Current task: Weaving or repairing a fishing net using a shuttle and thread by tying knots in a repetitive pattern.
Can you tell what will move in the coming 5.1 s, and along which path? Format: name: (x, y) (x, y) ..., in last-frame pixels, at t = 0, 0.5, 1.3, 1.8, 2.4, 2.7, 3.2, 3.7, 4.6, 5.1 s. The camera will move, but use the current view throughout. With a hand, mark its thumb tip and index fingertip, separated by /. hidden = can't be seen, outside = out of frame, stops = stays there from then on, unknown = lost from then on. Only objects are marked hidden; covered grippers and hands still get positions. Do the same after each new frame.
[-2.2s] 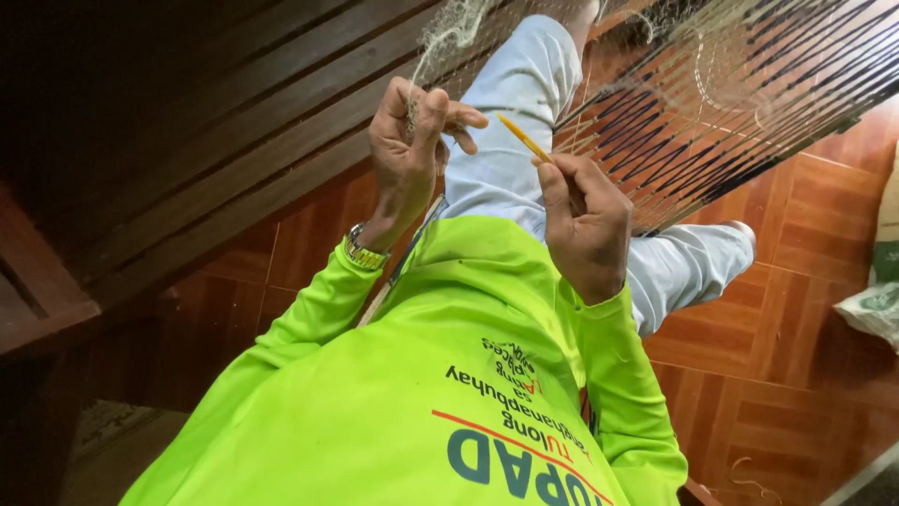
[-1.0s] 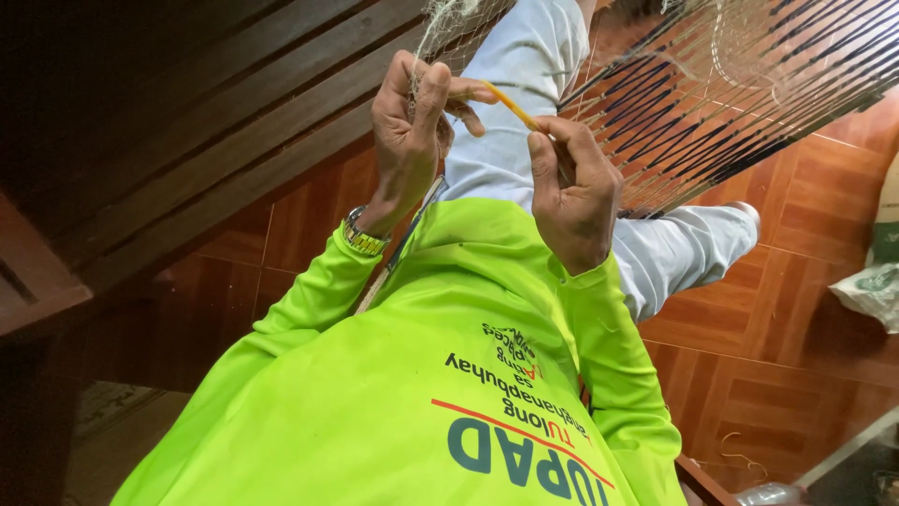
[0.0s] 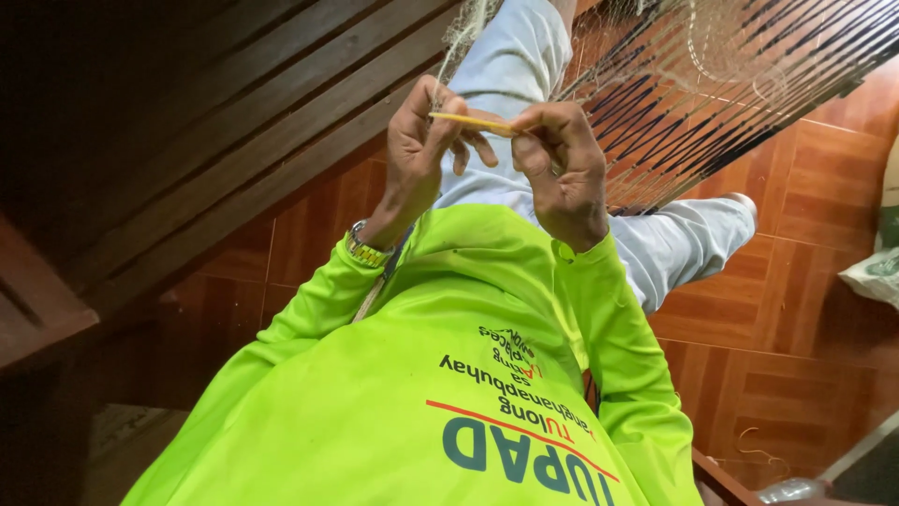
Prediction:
yellow netting shuttle: (485, 125) (513, 119) outside outside outside outside (477, 84) (445, 114) (392, 104) (376, 88)
white fishing net: (471, 21) (472, 17) (472, 17) (472, 17) (472, 17) (472, 17) (472, 17) outside outside outside
left hand: (459, 108)/(457, 121) (472, 105)/(455, 85) outside/(414, 32) (444, 11)/(449, 48) (425, 16)/(439, 51) (414, 16)/(430, 47) (447, 115)/(440, 45) (435, 136)/(441, 113) (460, 104)/(470, 110) (446, 84)/(459, 88)
right hand: (522, 138)/(519, 126) (526, 129)/(518, 116) (534, 72)/(528, 66) (470, 147)/(464, 94) (464, 148)/(458, 158) (489, 162)/(484, 171) (550, 153)/(541, 154) (520, 152)/(513, 144) (512, 162)/(509, 157) (535, 162)/(523, 164)

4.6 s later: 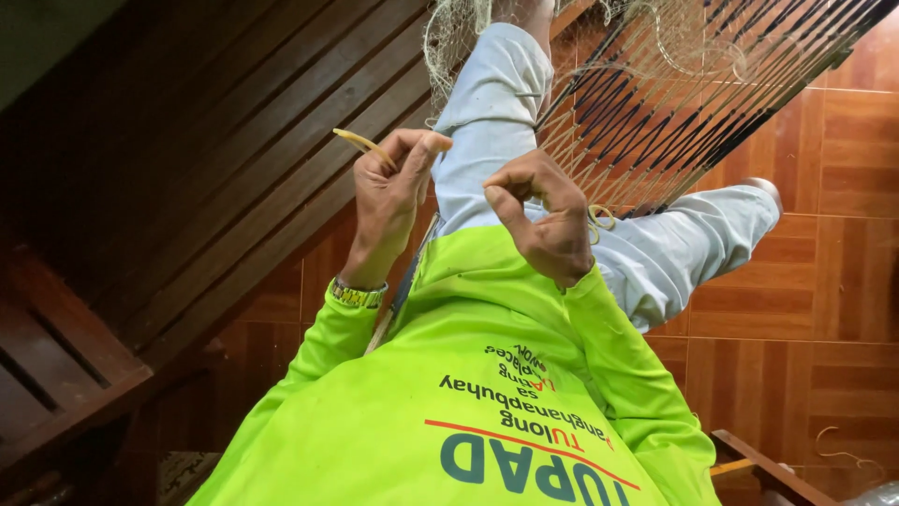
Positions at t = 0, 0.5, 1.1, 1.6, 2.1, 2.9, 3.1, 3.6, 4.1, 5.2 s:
yellow netting shuttle: (375, 149) (359, 137) (340, 124) (333, 125) (365, 157) (328, 157) (306, 177) (374, 148) (409, 197) (377, 197)
white fishing net: (457, 35) (440, 50) (438, 53) (423, 49) (449, 27) (455, 29) (449, 33) (476, 26) (475, 25) (456, 19)
left hand: (436, 139)/(447, 143) (420, 123)/(434, 125) (399, 113)/(410, 115) (385, 108)/(396, 106) (415, 139)/(429, 135) (365, 151)/(388, 164) (366, 143)/(370, 179) (450, 162)/(462, 152) (464, 171)/(477, 155) (440, 164)/(445, 154)
right hand: (491, 184)/(487, 181) (515, 181)/(504, 184) (530, 181)/(533, 190) (534, 182)/(534, 186) (481, 202)/(479, 201) (504, 177)/(501, 181) (499, 177)/(496, 183) (497, 174)/(494, 176) (479, 168)/(480, 174) (436, 146)/(435, 145)

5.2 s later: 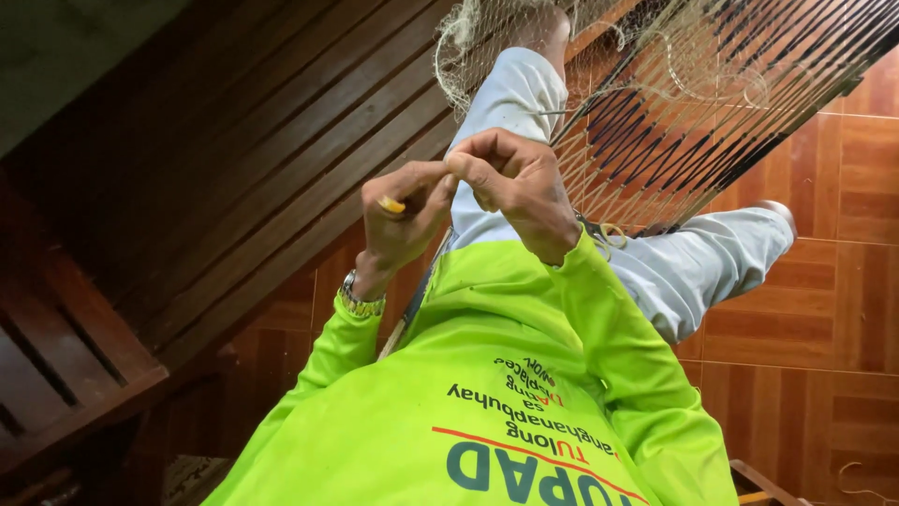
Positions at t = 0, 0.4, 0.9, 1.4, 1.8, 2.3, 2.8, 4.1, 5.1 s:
yellow netting shuttle: (393, 207) (382, 181) (418, 211) (398, 202) (395, 184) (403, 185) (409, 187) (400, 177) (390, 187)
white fishing net: (475, 42) (461, 55) (477, 57) (470, 56) (473, 55) (466, 69) (469, 66) (470, 69) (464, 72)
left hand: (454, 177)/(460, 167) (444, 168)/(460, 167) (464, 182)/(472, 177) (458, 179)/(471, 180) (456, 171)/(471, 173) (461, 187)/(472, 202) (464, 187)/(479, 196) (459, 183)/(463, 204) (449, 177)/(461, 182)
right hand: (452, 159)/(450, 159) (471, 170)/(448, 147) (473, 172)/(475, 177) (486, 148)/(478, 152) (479, 169)/(466, 164) (469, 182)/(444, 156) (487, 181)/(479, 179) (470, 180)/(447, 166) (481, 172)/(481, 172)

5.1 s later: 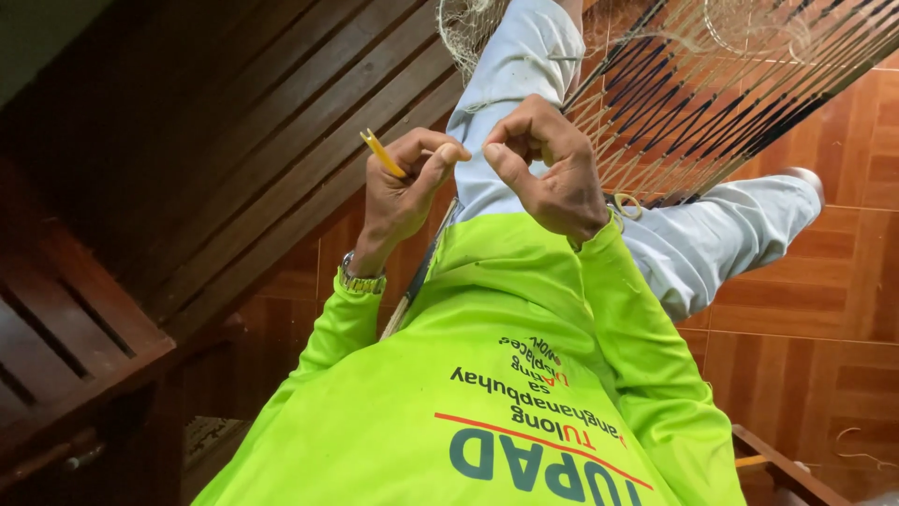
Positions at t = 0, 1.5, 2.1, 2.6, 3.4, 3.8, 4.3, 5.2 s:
yellow netting shuttle: (388, 159) (341, 169) (342, 99) (409, 112) (360, 113) (350, 118) (345, 116) (374, 124)
yellow-handled scissors: (618, 207) (618, 207) (618, 207) (618, 207) (618, 207) (573, 203) (527, 211) (468, 163)
white fishing net: (469, 25) (488, 3) (477, 0) (488, 28) (444, 60) (424, 58) (418, 54) (436, 46)
left hand: (453, 147)/(465, 153) (395, 144)/(391, 176) (412, 91)/(432, 95) (469, 116)/(472, 115) (424, 113)/(427, 111) (410, 114)/(417, 112) (412, 113)/(420, 114) (446, 129)/(452, 130)
right hand: (488, 142)/(488, 142) (508, 99)/(513, 108) (501, 101)/(507, 108) (502, 108)/(508, 116) (604, 215)/(606, 191) (607, 226)/(610, 203) (580, 243)/(601, 192) (507, 191)/(531, 157)

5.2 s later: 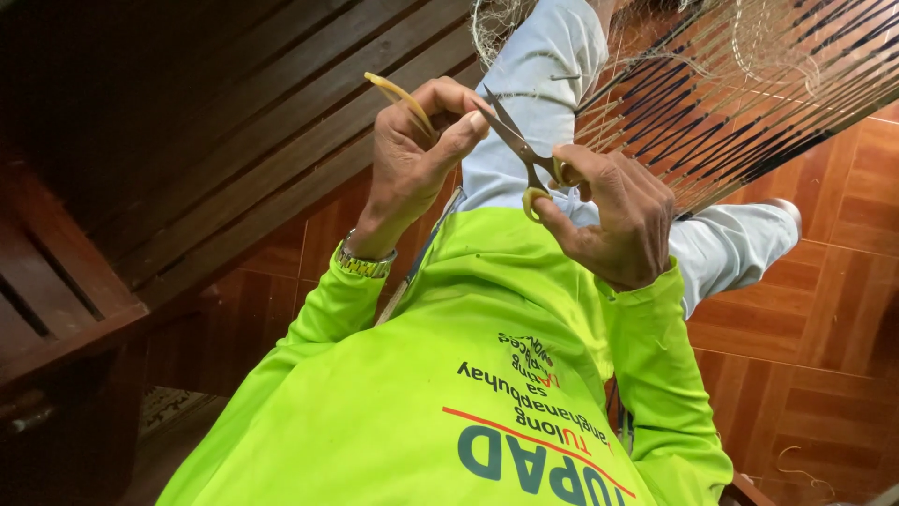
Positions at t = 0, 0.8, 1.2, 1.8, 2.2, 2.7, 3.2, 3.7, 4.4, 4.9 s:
yellow netting shuttle: (407, 100) (366, 127) (443, 149) (484, 168) (576, 223) (553, 227) (577, 127) (571, 116) stops
yellow-handled scissors: (525, 152) (567, 197) stops
white fishing net: (499, 25) outside outside outside outside outside outside outside outside outside
left hand: (482, 116)/(487, 117) (392, 103)/(421, 68) (480, 124)/(503, 60) (501, 167)/(523, 98) (448, 75)/(462, 76) outside (437, 16)/(446, 14) (414, 59)/(432, 66) (450, 72)/(428, 86) (441, 57)/(488, 91)
right hand: (529, 187)/(559, 155) (582, 215)/(576, 188) (471, 190)/(482, 150) (484, 162)/(487, 146) (562, 217)/(560, 202) (537, 232)/(534, 223) (549, 124)/(557, 148) (570, 72)/(552, 64) (568, 71)/(556, 72) (562, 72)/(550, 71)

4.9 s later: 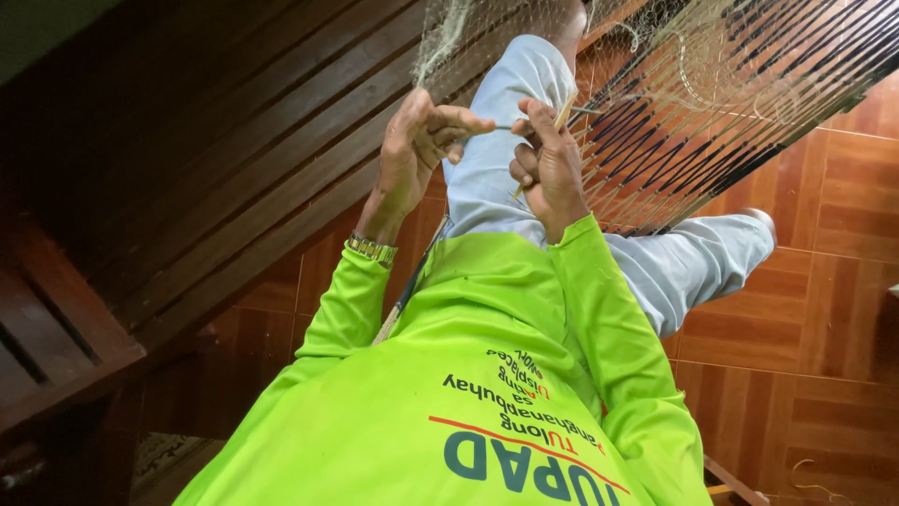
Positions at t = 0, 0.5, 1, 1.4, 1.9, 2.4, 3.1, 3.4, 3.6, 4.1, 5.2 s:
yellow netting shuttle: (548, 141) (563, 208) (511, 147) (566, 162) (683, 145) (684, 95) (579, 179) (519, 165) (511, 164) (507, 159) (492, 157)
white fishing net: (464, 34) (424, 39) (452, 33) (434, 28) (415, 31) (436, 34) (440, 35) (450, 33) (457, 35) (451, 32) outside
left hand: (423, 96)/(467, 124) (412, 93)/(423, 116) (436, 97)/(480, 111) (413, 90)/(434, 107) (394, 79)/(413, 92) (411, 86)/(433, 102) (418, 93)/(437, 111) (429, 105)/(475, 118) (423, 111)/(453, 133) (430, 117)/(457, 139) (474, 150)/(486, 162)
right hand: (534, 103)/(523, 104) (569, 154)/(526, 171) (513, 148)/(509, 139) (554, 151)/(563, 138) (722, 209)/(689, 148) (677, 169)/(689, 121) (590, 183)/(572, 180) (532, 175)/(524, 172) (523, 167)/(515, 171) (525, 166)/(512, 171) (486, 189)/(501, 151)

